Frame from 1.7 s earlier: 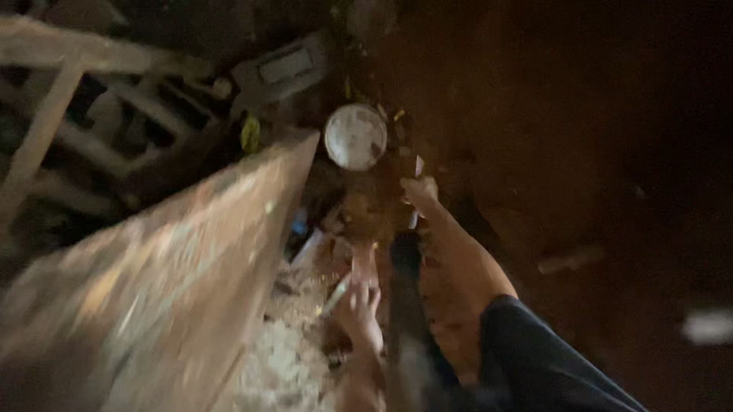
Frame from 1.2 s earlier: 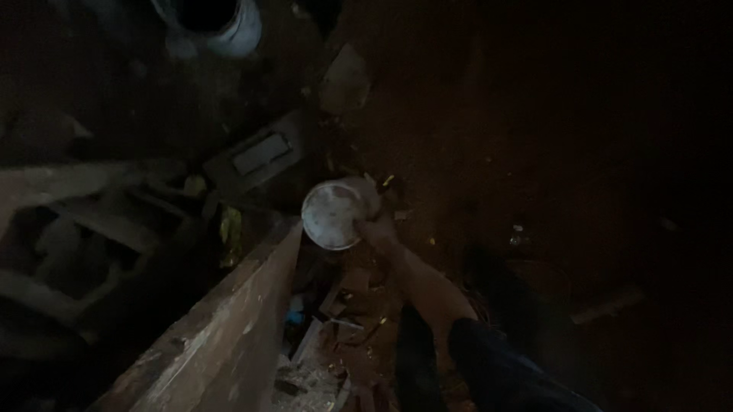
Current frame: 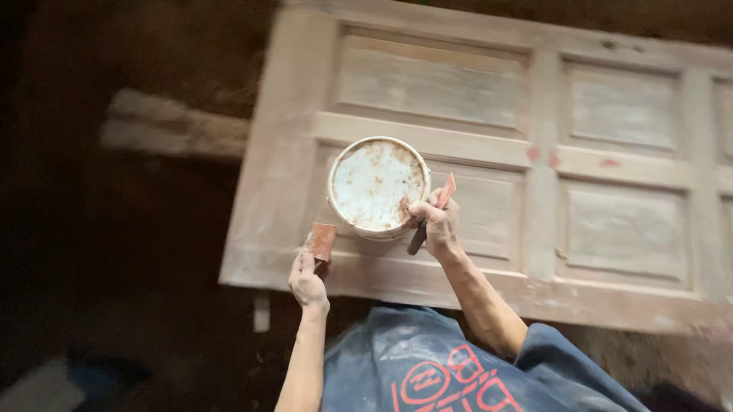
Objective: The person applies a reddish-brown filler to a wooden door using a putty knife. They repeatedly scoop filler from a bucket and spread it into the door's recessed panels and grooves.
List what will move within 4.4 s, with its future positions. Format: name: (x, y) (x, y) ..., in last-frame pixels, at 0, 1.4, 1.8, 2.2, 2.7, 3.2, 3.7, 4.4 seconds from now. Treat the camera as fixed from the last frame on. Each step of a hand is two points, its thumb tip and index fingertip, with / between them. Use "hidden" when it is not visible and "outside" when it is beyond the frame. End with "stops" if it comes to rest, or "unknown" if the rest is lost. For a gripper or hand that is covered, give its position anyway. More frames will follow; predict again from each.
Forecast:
white plastic bucket: (379, 197) (405, 171) stops
stained white bucket lid: (378, 184) (377, 81) (344, 128) (389, 155) (425, 148) (416, 127) (411, 117) (411, 117)
putty knife: (434, 213) (457, 174) (427, 165) (473, 178) (502, 176) (363, 95) (317, 35) (317, 39)
small brown rectangular scraper: (321, 244) (374, 250) stops
left hand: (303, 254)/(309, 248) (337, 96)/(341, 93) (307, 152)/(313, 149) (354, 173)/(355, 172) (405, 165)/(392, 150) (393, 151)/(385, 134) (291, 126)/(285, 136) (293, 118)/(285, 129)
right hand: (416, 208)/(431, 208) (456, 195)/(463, 176) (424, 178)/(425, 176) (479, 189)/(479, 176) (495, 194)/(501, 179) (364, 107)/(370, 89) (322, 47)/(317, 31) (320, 39)/(314, 39)

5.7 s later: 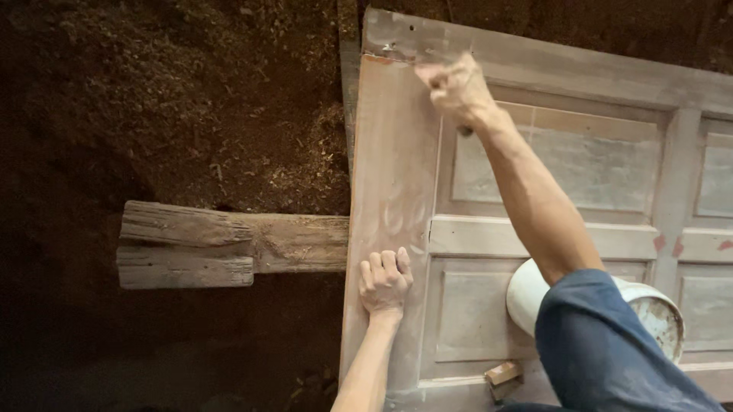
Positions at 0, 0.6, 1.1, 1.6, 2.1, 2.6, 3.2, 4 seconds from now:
stained white bucket lid: (655, 326) (655, 326) (655, 326) (655, 326) (655, 326) (655, 326) (646, 378) (570, 353)
putty knife: (438, 82) (456, 72) (451, 76) (417, 72) (408, 53) (522, 118) outside hidden
left hand: (400, 246)/(390, 262) (402, 248)/(393, 263) (404, 251)/(393, 267) (406, 250)/(395, 267) (407, 251)/(397, 266) (409, 254)/(401, 267) (596, 386)/(582, 357) (513, 384)/(513, 370)
right hand: (439, 83)/(416, 68) (472, 84)/(449, 82) (451, 91)/(446, 92) (419, 87)/(413, 91) (430, 67)/(401, 62) (535, 146)/(515, 128) outside/(719, 404) (610, 330)/(608, 316)

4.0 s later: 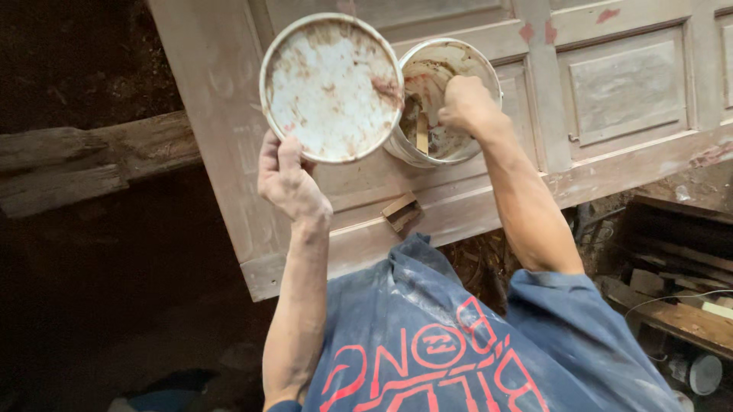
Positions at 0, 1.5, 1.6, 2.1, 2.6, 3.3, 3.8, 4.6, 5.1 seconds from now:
stained white bucket lid: (331, 88) (413, 96) stops
putty knife: hidden (272, 86) (278, 93) (271, 84) (268, 71) (256, 103) (287, 145) outside outside
left hand: (290, 136)/(289, 125) (251, 158)/(250, 172) (251, 158)/(249, 172) (250, 157)/(248, 170) (251, 157)/(250, 171) (250, 155)/(248, 170) (248, 160)/(249, 171) (253, 145)/(250, 162) (253, 140)/(248, 159)
right hand: (448, 111)/(448, 102) (301, 113)/(280, 90) (300, 120)/(289, 108) (294, 102)/(267, 95) (301, 82)/(273, 80) (271, 116)/(263, 114) (286, 140)/(282, 133) outside outside

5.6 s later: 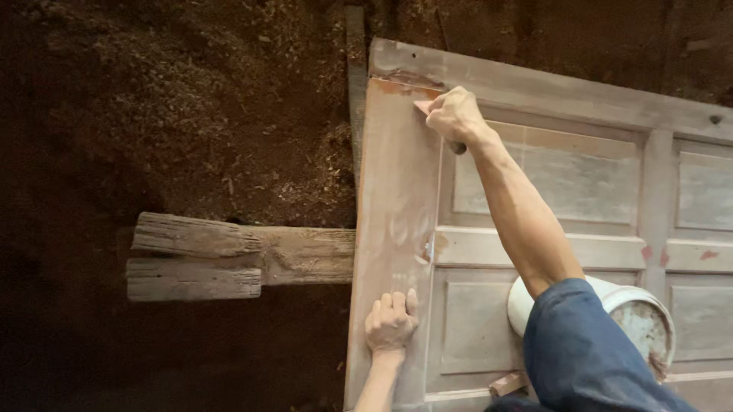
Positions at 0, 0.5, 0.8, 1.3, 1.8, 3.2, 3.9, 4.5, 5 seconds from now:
stained white bucket lid: (638, 332) (638, 332) (638, 332) (612, 357) (539, 402) (612, 323) stops
putty knife: (432, 114) (416, 251) (603, 407) outside hidden outside outside outside outside
left hand: (411, 288)/(399, 305) (407, 285)/(401, 292) (507, 341)/(492, 320) (576, 375)/(564, 366) outside outside outside/(309, 409) outside/(311, 408) outside
right hand: (431, 109)/(432, 119) (415, 258)/(410, 239) (587, 402)/(581, 374) outside/(705, 400) (571, 321)/(573, 306) outside outside outside outside

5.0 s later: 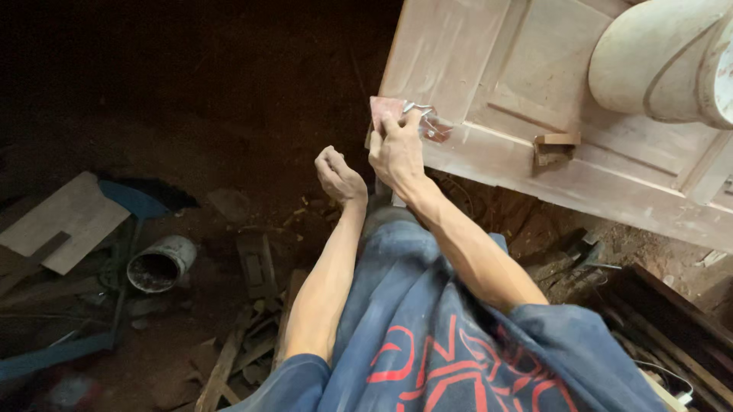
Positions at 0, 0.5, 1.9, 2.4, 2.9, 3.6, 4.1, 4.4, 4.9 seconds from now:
putty knife: (387, 114) (446, 135) outside outside outside outside outside outside outside
left hand: (331, 151)/(331, 147) (328, 157)/(327, 157) (728, 208)/(714, 205) (732, 151)/(713, 155) (730, 152)/(713, 158) outside/(727, 149) stops
right hand: (375, 135)/(379, 122) (454, 174)/(448, 138) outside outside outside outside outside outside outside

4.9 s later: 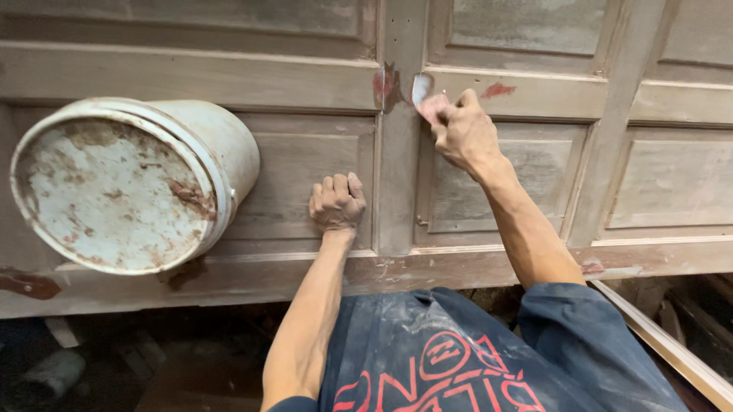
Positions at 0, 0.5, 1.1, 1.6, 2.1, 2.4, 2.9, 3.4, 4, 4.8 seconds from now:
putty knife: (434, 110) (428, 119) (414, 57) (394, 120) (539, 241) (622, 218) (631, 112) (645, 103) (655, 184) outside
left hand: (351, 173)/(344, 187) (352, 175)/(345, 189) (355, 167)/(347, 182) (352, 153)/(346, 163) (419, 174)/(408, 184) (550, 180)/(532, 186) (563, 181)/(547, 189) (569, 175)/(554, 184) (579, 176)/(567, 181) (709, 182)/(690, 184)
right hand: (436, 126)/(437, 114) (420, 116)/(418, 110) (407, 44)/(403, 53) (385, 106)/(406, 112) (544, 225)/(527, 216) (621, 225)/(614, 209) (634, 126)/(631, 112) (644, 112)/(635, 104) (656, 192)/(646, 178) outside

